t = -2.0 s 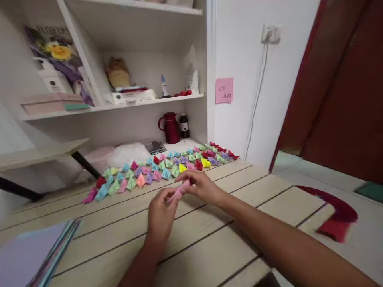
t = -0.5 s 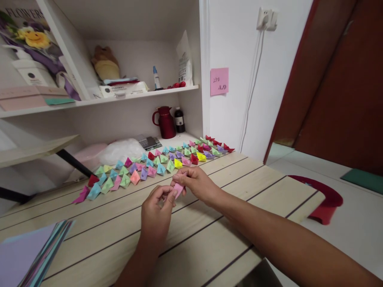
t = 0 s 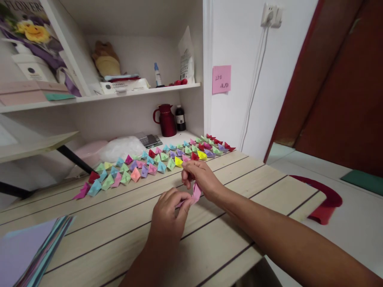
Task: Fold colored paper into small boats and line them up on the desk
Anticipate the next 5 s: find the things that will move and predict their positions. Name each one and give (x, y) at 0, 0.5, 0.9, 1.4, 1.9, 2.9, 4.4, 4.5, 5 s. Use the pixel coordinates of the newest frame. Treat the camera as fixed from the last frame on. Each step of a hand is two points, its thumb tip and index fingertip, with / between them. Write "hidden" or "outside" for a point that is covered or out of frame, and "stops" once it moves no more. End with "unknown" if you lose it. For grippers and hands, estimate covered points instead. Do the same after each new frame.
pink paper boat: (194, 195) (170, 179) (161, 182) (169, 183) (170, 184) (176, 190) (174, 196) stops
left hand: (192, 200)/(194, 204) (166, 187)/(167, 189) (163, 187)/(162, 190) (172, 190)/(171, 196) (172, 188)/(172, 200) (172, 199)/(170, 195) (173, 201)/(172, 198) stops
right hand: (182, 163)/(184, 178) (191, 154)/(179, 162) (170, 179)/(167, 195) (166, 187)/(171, 195) (166, 184)/(170, 196) (186, 190)/(180, 183) (184, 194)/(178, 195) (184, 195)/(179, 197) (185, 196)/(180, 198)

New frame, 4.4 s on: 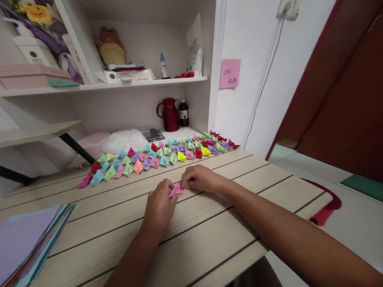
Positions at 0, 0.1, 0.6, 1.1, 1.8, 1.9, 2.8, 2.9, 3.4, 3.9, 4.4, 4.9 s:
pink paper boat: (177, 190) (177, 190) (176, 190) (178, 189) (179, 188) (179, 188) (180, 186) (180, 187) (182, 186) (181, 185) (181, 186) (194, 187)
left hand: (175, 194)/(175, 191) (176, 195)/(175, 193) (175, 194)/(174, 191) (176, 197)/(174, 191) (174, 199)/(175, 194) (174, 198)/(175, 192) (177, 192)/(177, 185) (176, 192)/(178, 187) (179, 189)/(184, 192) (179, 189)/(180, 187) (181, 196)/(178, 184) (190, 205)/(190, 186)
right hand: (187, 188)/(181, 189) (187, 189)/(181, 190) (188, 190)/(183, 192) (189, 187)/(187, 188) (192, 190)/(191, 189) (192, 190)/(191, 189) (192, 187)/(189, 189) (192, 186)/(188, 188) (193, 183)/(188, 187) (191, 182)/(185, 178) (194, 178)/(187, 170) (197, 170)/(189, 165)

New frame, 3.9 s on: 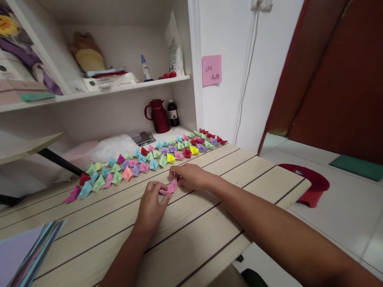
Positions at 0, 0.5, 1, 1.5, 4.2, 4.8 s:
pink paper boat: (171, 188) (170, 190) (183, 189) stops
left hand: (167, 194)/(168, 191) (169, 200)/(166, 189) (177, 209)/(177, 190) (161, 187)/(159, 188) (139, 199)/(141, 202) (147, 193)/(145, 197)
right hand: (179, 184)/(173, 181) (182, 181)/(174, 174) (184, 172)/(177, 168) (183, 165)/(178, 163) (221, 213)/(216, 212) (209, 202)/(202, 190)

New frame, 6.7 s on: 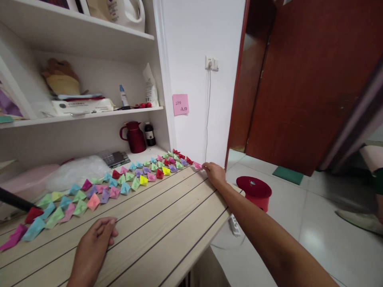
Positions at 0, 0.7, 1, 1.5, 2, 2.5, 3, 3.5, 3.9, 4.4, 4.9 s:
left hand: (118, 220)/(115, 222) (119, 220)/(116, 222) (119, 219)/(116, 221) (120, 219)/(116, 221) (119, 219)/(116, 221) (120, 220)/(117, 222) (121, 220)/(119, 223) (112, 226)/(114, 228) (90, 269)/(95, 269) outside outside
right hand: (206, 168)/(202, 169) (206, 168)/(203, 168) (206, 168)/(203, 168) (206, 169)/(203, 168) (206, 169)/(203, 167) (213, 161)/(210, 162) (141, 247)/(150, 237) outside (89, 266)/(102, 273) (88, 270)/(102, 274) (87, 272)/(101, 275)

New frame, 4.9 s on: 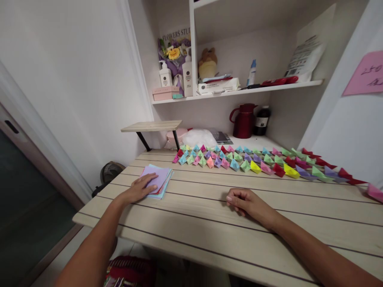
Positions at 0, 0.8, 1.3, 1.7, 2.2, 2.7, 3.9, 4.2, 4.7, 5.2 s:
lavender paper sheet: (154, 178) (154, 178) (154, 178) (155, 178) (155, 178) (155, 179) (246, 184) (243, 186) (232, 181) (240, 184)
left hand: (157, 186)/(158, 177) (156, 192)/(158, 178) (155, 194)/(158, 178) (154, 193)/(158, 179) (153, 190)/(158, 180) (157, 192)/(159, 180) (228, 170)/(225, 165) (219, 171)/(219, 167) (212, 167)/(213, 164) (217, 167)/(216, 165)
right hand: (226, 198)/(229, 207) (227, 199)/(229, 207) (227, 199)/(230, 207) (227, 200)/(231, 208) (227, 200)/(231, 209) (227, 200)/(231, 208) (255, 175)/(249, 164) (249, 174)/(242, 171) (249, 175)/(250, 166) (252, 178)/(235, 176)

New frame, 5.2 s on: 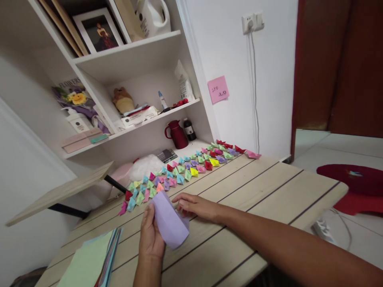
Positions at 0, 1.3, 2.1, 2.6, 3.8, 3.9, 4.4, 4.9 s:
lavender paper sheet: (169, 219) (187, 204) (178, 204) (178, 204) (159, 207) (163, 207) (173, 207) (172, 209)
left hand: (157, 205)/(155, 203) (196, 215)/(193, 210) (170, 204)/(169, 205) (163, 205)/(165, 204) (168, 209)/(165, 208) (171, 209)/(167, 207) (178, 208)/(176, 206) (172, 207)/(173, 203)
right hand: (179, 203)/(173, 205) (185, 197)/(188, 189) (186, 196)/(191, 190) (186, 195)/(189, 191) (189, 198)/(178, 182) (189, 202)/(175, 191) (187, 206)/(178, 198) (184, 209)/(180, 203)

